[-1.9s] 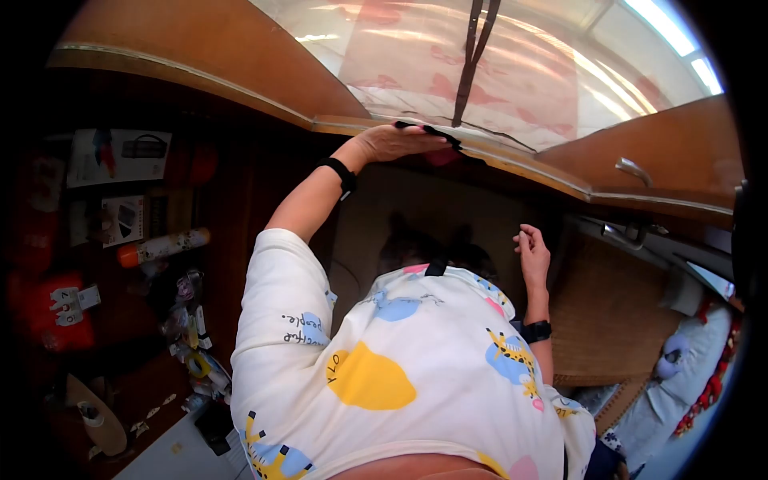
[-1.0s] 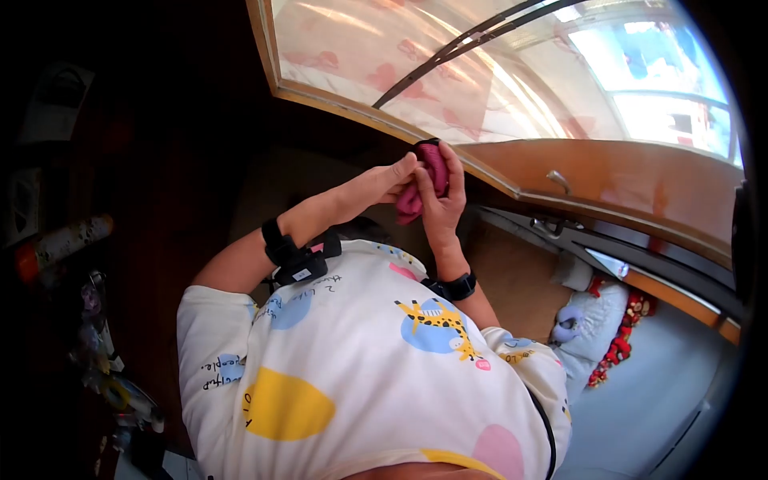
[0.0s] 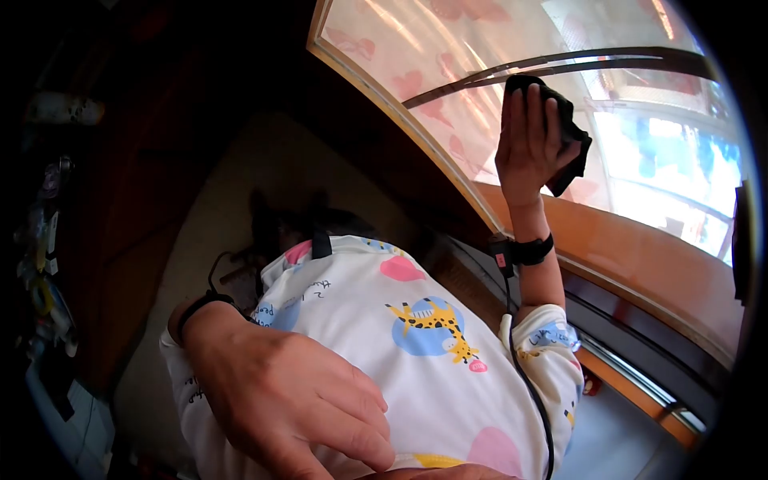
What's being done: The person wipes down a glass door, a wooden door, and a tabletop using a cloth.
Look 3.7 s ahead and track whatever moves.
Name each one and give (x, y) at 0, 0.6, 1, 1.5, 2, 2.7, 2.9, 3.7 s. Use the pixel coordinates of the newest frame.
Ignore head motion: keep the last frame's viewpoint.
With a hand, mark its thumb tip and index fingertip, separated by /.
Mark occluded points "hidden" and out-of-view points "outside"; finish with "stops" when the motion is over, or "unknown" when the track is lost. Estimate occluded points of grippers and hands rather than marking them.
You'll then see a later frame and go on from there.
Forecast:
black and magenta cleaning cloth: (551, 132) outside outside hidden outside outside hidden hidden
left hand: outside (138, 431)/(129, 446) (115, 224)/(116, 221) (119, 194)/(130, 208) (133, 192)/(139, 193) (137, 198)/(140, 186) (146, 188)/(150, 175) (171, 147)/(181, 136)

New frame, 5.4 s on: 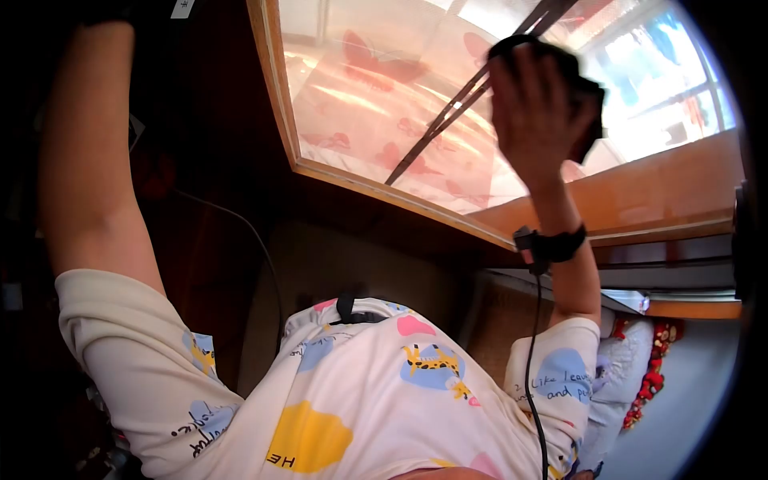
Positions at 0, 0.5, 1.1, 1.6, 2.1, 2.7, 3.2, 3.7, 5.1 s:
black and magenta cleaning cloth: (554, 96) (526, 67) (385, 102) (369, 144) (358, 173) (488, 228) (444, 215) (371, 194) hidden
right hand: (447, 128)/(425, 103) (498, 26)/outside (358, 125)/(338, 109) unknown

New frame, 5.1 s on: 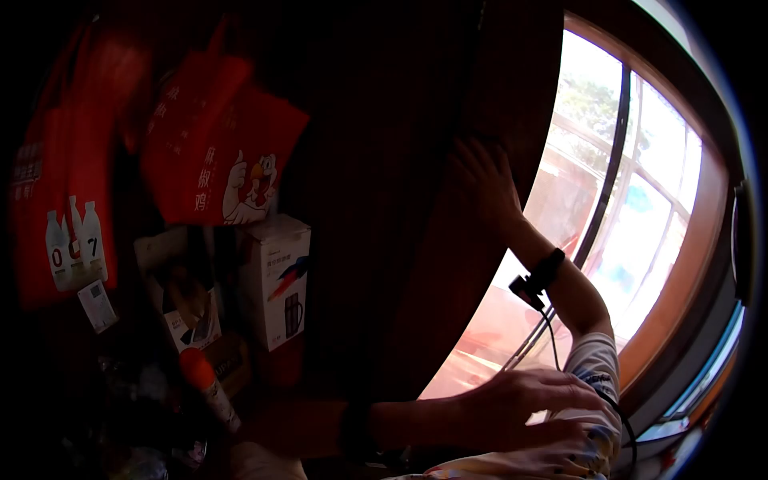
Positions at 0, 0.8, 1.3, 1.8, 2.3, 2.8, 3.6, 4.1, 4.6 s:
black and magenta cleaning cloth: (482, 156) (478, 118) (475, 96) (453, 152) (513, 102) (447, 224) (410, 290) (469, 109) (459, 140)
left hand: (563, 420)/(593, 386) (415, 161)/(416, 133) (413, 162)/(412, 135) (413, 161)/(413, 134) (411, 161)/(411, 138) (414, 181)/(415, 155) (424, 303)/(418, 275) (486, 128)/(476, 91) unknown
right hand: (460, 181)/(461, 150) (496, 39)/(506, 17) (452, 107)/(447, 78) (427, 204)/(427, 172) (482, 102)/(489, 72) (421, 260)/(418, 231) (454, 372)/(452, 349) (459, 382)/(467, 353) (456, 384)/(453, 361)

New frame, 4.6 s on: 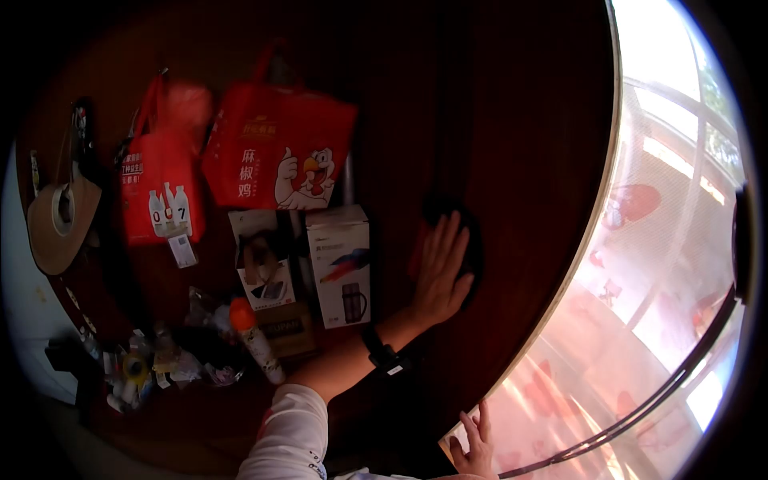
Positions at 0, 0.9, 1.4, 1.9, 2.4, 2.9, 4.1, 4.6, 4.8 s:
black and magenta cleaning cloth: (468, 102) (455, 189) (478, 3) (461, 85) (430, 129) (408, 163) (382, 83) (381, 156) (378, 142)
right hand: (450, 441)/(459, 415) (446, 434)/(450, 413) (448, 432)/(447, 416) (454, 435)/(447, 417) (447, 430)/(447, 412) (440, 424)/(445, 407) stops

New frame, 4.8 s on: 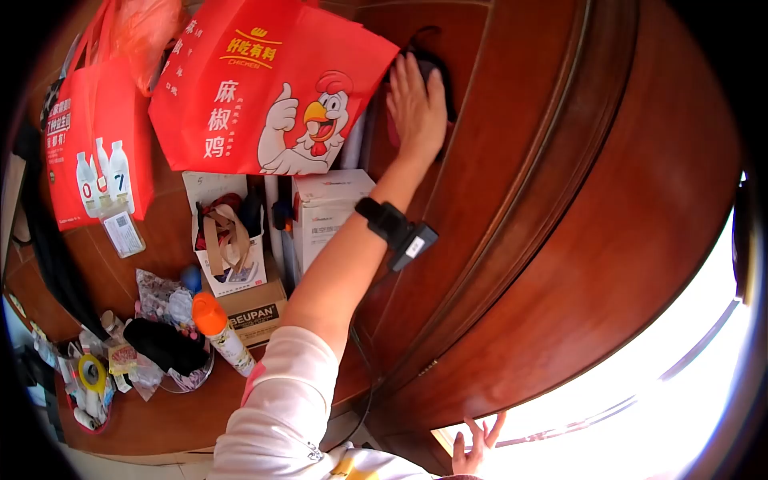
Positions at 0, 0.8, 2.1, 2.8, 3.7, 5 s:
black and magenta cleaning cloth: (421, 98) (406, 111) (432, 218) (451, 196) (387, 267) (403, 346)
left hand: (433, 70)/(405, 52) (434, 108)/(407, 81) (457, 230)/(433, 192) (483, 229)/(470, 179) (402, 264)/(384, 238) (425, 344)/(406, 320)

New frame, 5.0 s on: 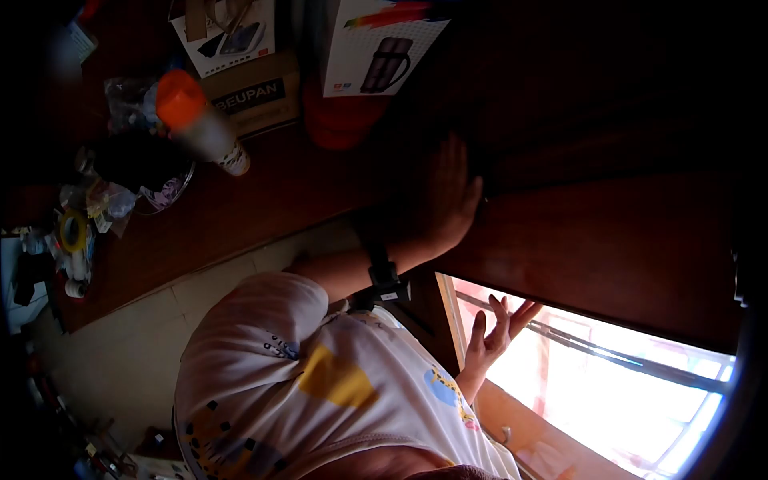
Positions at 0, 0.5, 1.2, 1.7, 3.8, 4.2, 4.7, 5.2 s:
black and magenta cleaning cloth: (456, 168) (430, 169) (471, 170) (625, 28) hidden hidden hidden hidden
left hand: (488, 177)/(470, 134) (441, 187)/(431, 149) (489, 199)/(483, 147) (643, 102)/(656, 46) unknown

